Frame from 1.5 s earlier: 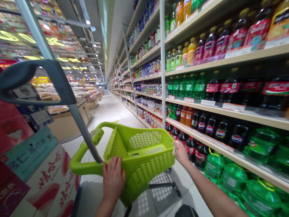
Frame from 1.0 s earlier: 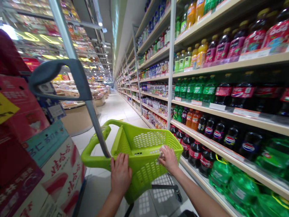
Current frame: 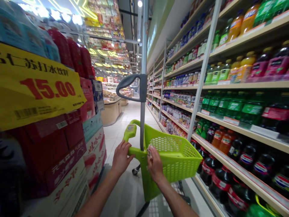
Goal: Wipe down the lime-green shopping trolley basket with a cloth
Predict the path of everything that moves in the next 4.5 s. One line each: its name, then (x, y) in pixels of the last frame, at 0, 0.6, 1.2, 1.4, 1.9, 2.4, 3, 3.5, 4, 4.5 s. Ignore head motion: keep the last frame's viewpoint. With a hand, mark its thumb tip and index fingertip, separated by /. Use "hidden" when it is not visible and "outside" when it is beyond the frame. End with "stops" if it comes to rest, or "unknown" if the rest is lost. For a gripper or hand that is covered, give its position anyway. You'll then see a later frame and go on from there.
lime-green shopping trolley: (163, 158) (157, 151) (157, 147) (156, 152) stops
small whitish cloth: (149, 152) (151, 120) (157, 155) (178, 156) (181, 163) (158, 144) (158, 147) (159, 147) (142, 141) (137, 142)
left hand: (132, 153)/(132, 146) (147, 159)/(148, 150) (158, 158)/(157, 150) (153, 153)/(150, 143) (153, 155)/(153, 146) (159, 147)/(155, 138) (153, 150)/(158, 145) (152, 152)/(157, 145) (138, 142)/(140, 137) (135, 147)/(136, 139)
right hand: (150, 156)/(149, 147) (155, 129)/(148, 125) (164, 158)/(158, 149) (182, 155)/(178, 146) (183, 162)/(176, 149) unknown

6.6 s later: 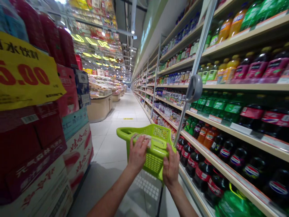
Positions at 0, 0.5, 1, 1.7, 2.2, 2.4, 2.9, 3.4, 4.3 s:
small whitish cloth: (145, 140) (141, 132) (150, 139) (154, 141) (155, 143) (134, 136) (138, 136) (138, 136) (142, 137)
left hand: (147, 148)/(151, 141) (137, 135)/(140, 131) (149, 144)/(153, 139) (147, 148)/(153, 141) (150, 151)/(155, 143) (135, 143)/(139, 135) (141, 143)/(145, 136) (138, 143)/(141, 136) (141, 142)/(145, 136)
right hand: (165, 157)/(168, 145) (164, 157)/(165, 146) (171, 149)/(169, 145) (163, 149)/(164, 142) (162, 150)/(163, 142) (163, 151)/(164, 142) (162, 151)/(165, 140) (162, 152)/(168, 138) (167, 156)/(171, 139)

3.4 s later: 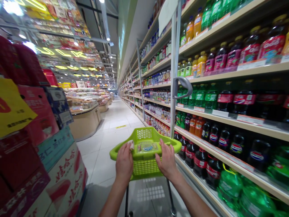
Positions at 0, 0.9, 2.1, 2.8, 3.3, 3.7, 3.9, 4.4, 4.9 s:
lime-green shopping trolley: (145, 153) (144, 153) (144, 154) (144, 154) (139, 158) (134, 161) stops
small whitish cloth: (131, 145) (134, 145) (134, 148) (132, 153) (131, 156) (141, 157) (152, 157) (157, 154) (153, 154)
left hand: (131, 152)/(134, 144) (135, 149)/(138, 143) (130, 158)/(135, 150) (129, 156)/(133, 152) (129, 164)/(134, 155) (137, 166)/(142, 157) (147, 165)/(152, 156) (152, 164)/(156, 154) (147, 165)/(153, 155)
right hand: (157, 154)/(160, 139) (162, 158)/(162, 139) (160, 159)/(157, 143) (162, 149)/(161, 139) (156, 156)/(151, 151) (162, 162)/(157, 154) (169, 157)/(164, 150) (171, 153)/(167, 147) (171, 153)/(168, 147)

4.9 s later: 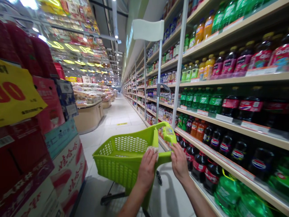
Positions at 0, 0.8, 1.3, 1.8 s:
small whitish cloth: (154, 152) (146, 150) (162, 148) (149, 150)
left hand: (147, 162)/(153, 153) (142, 158)/(147, 151) (158, 156)/(164, 148) (147, 158)/(151, 149)

